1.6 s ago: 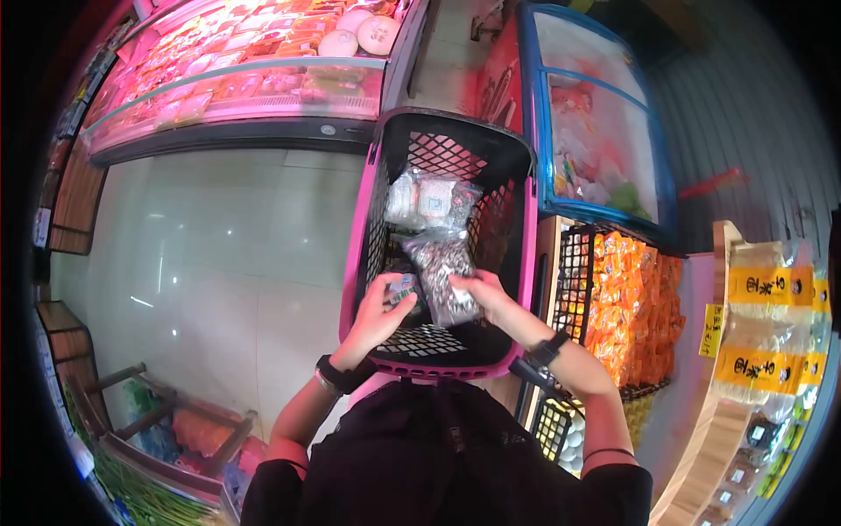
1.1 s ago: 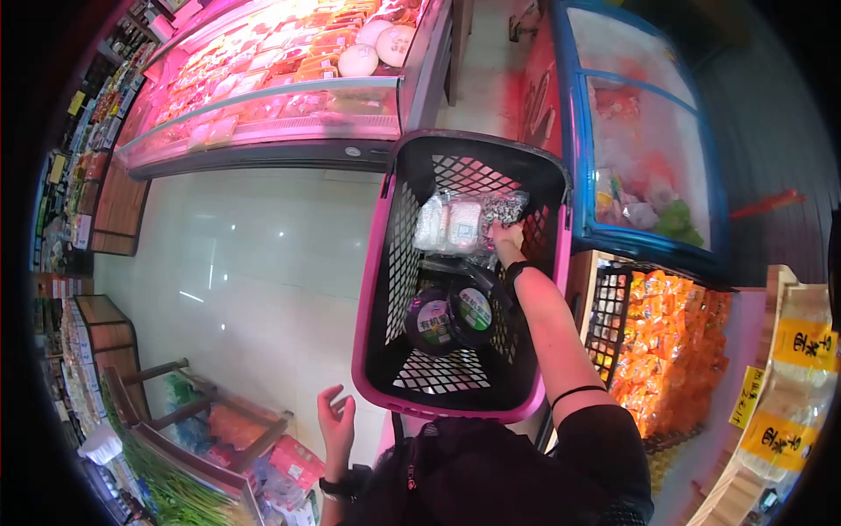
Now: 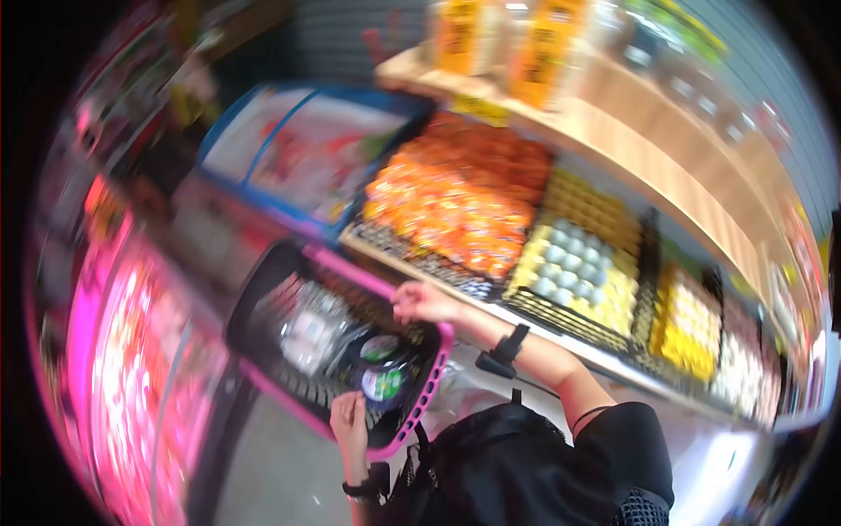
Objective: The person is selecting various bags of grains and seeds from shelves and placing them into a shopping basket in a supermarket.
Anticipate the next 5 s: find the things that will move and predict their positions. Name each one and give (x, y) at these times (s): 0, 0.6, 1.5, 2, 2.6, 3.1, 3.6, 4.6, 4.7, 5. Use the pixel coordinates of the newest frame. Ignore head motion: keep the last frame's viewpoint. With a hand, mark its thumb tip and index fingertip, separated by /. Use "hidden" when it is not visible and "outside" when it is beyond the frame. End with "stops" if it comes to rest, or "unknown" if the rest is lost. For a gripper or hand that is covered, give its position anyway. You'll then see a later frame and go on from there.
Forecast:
left hand: (360, 400)/(354, 395) (482, 361)/(478, 349) (688, 141)/(687, 124) (674, 84)/(659, 63) (680, 83)/(654, 55) (690, 91)/(660, 63) (700, 93)/(670, 68) (679, 77)/(653, 58) (679, 77)/(653, 58) (669, 75)/(646, 61)
right hand: (397, 307)/(393, 301) (629, 318)/(623, 309) (741, 230)/(736, 218) (714, 147)/(718, 139) (681, 112)/(695, 105) (675, 105)/(691, 98) (680, 106)/(693, 101) (676, 106)/(690, 101) stops

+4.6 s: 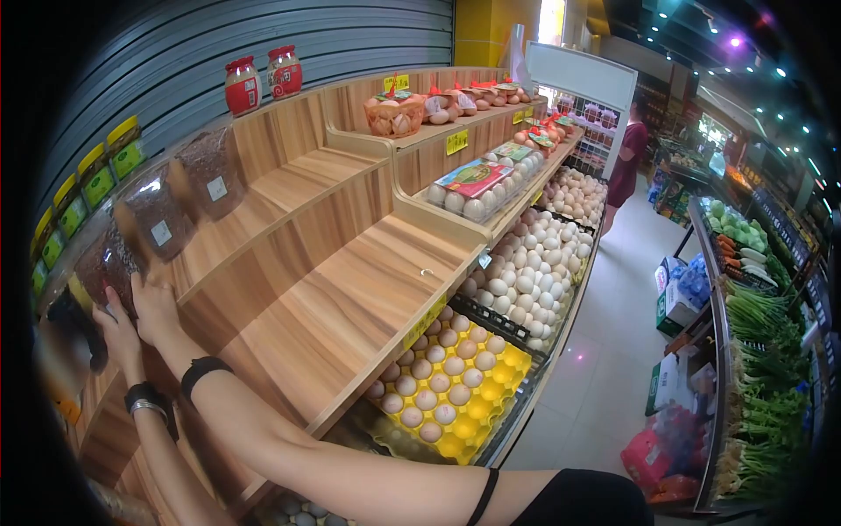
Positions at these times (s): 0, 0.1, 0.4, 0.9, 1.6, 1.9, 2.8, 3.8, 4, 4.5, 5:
clear bag of red rice: (106, 268) (106, 267) (106, 268) (106, 274) (108, 276) (130, 310) outside hidden hidden hidden hidden
left hand: (109, 290)/(97, 298) (110, 289)/(98, 299) (113, 293)/(104, 301) (124, 292)/(113, 299) (131, 293)/(113, 294) (163, 351)/(136, 326) outside unknown
right hand: (145, 315)/(145, 277) (144, 315)/(145, 277) (141, 322)/(143, 286) (135, 303)/(138, 290) (144, 319)/(143, 283) (180, 382)/(179, 334) outside unknown

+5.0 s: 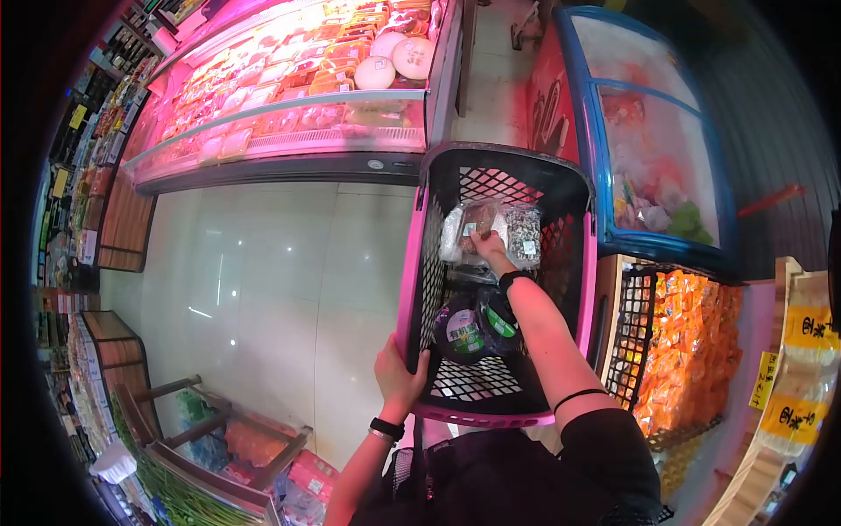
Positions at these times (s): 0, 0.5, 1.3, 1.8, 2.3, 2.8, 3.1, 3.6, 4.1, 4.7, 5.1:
left hand: (425, 353)/(396, 332) (420, 358)/(397, 337) (417, 350)/(400, 329) (550, 463)/(548, 452) unknown
right hand: (467, 232)/(485, 236) (527, 329)/(530, 322) outside/(582, 521) outside outside unknown

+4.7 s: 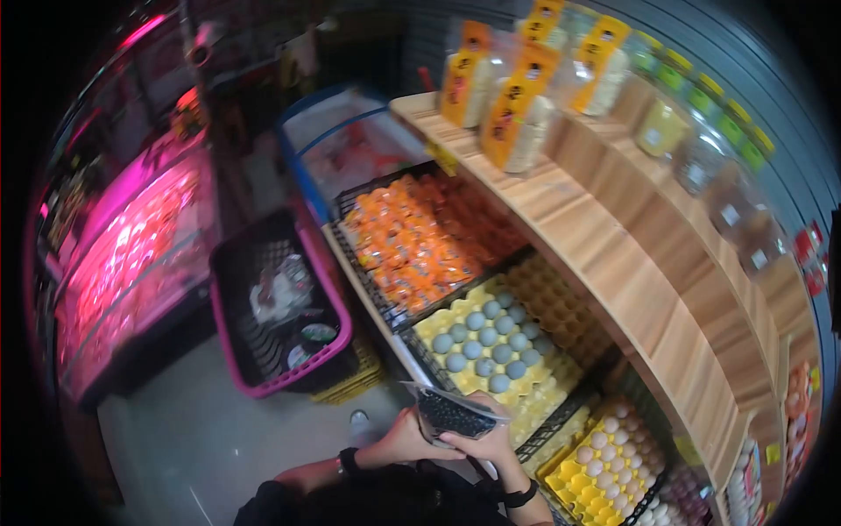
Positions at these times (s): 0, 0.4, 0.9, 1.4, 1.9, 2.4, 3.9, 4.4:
clear bag of black beans: (455, 414) (302, 365) (245, 311) (276, 266) (282, 261) (239, 265) hidden hidden
left hand: (461, 454)/(455, 411) (328, 412)/(320, 362) (234, 345)/(219, 332) (234, 354)/(220, 353) (233, 350)/(221, 352) (234, 356)/(221, 357) (534, 357)/(540, 340) (682, 324)/(696, 290)
right hand: (440, 435)/(456, 407) (312, 387)/(327, 351) (260, 320)/(269, 313) (275, 263)/(287, 263) (285, 271)/(303, 257) (284, 288)/(287, 282) (611, 503)/(613, 501) (683, 437)/(690, 429)

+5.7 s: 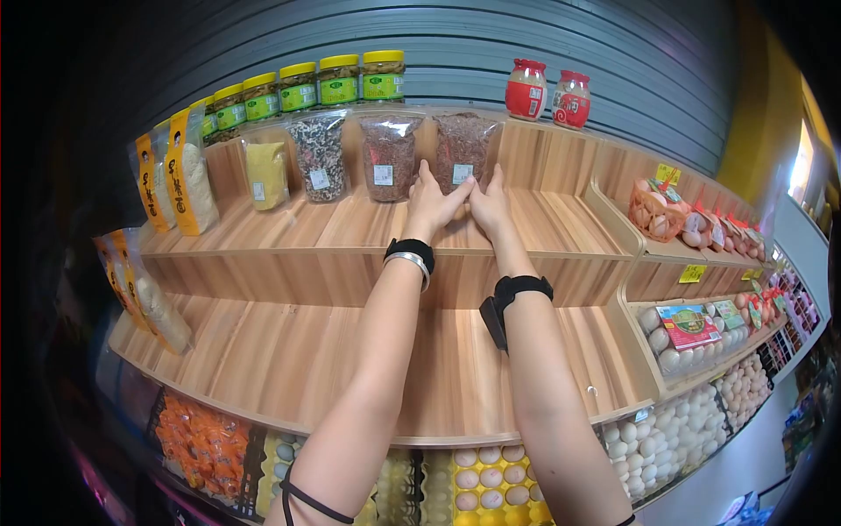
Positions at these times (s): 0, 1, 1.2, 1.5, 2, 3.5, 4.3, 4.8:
clear bag of red rice: (463, 154) (466, 152) (467, 151) (467, 151) (468, 152) (478, 160) outside outside
left hand: (473, 183)/(419, 162) (477, 180)/(429, 162) (477, 179)/(431, 161) (476, 180)/(432, 162) (453, 164)/(435, 164) (491, 189)/(457, 174) outside outside
right hand: (468, 176)/(499, 162) (453, 187)/(498, 168) (449, 183)/(495, 167) (449, 183)/(491, 170) (455, 183)/(488, 171) (459, 194)/(495, 181) outside/(556, 525) outside

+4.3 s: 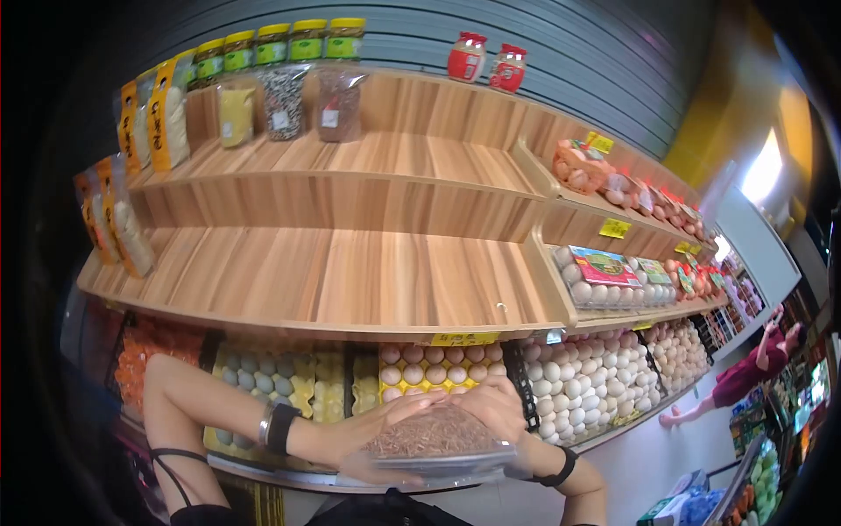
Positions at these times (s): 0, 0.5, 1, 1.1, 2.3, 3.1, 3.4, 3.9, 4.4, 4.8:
clear bag of red rice: (434, 441) (407, 491) outside outside (154, 497) (142, 491) (147, 497) stops
left hand: (417, 481)/(445, 398) outside/(334, 476) outside outside outside outside outside outside outside (179, 525)/(170, 517)
right hand: (448, 432)/(455, 400) (359, 500)/(353, 471) outside outside (143, 504)/(149, 501) (135, 503)/(141, 500) (117, 466)/(122, 471) (182, 489)/(184, 489) (254, 516)/(255, 514) (306, 480)/(306, 478)

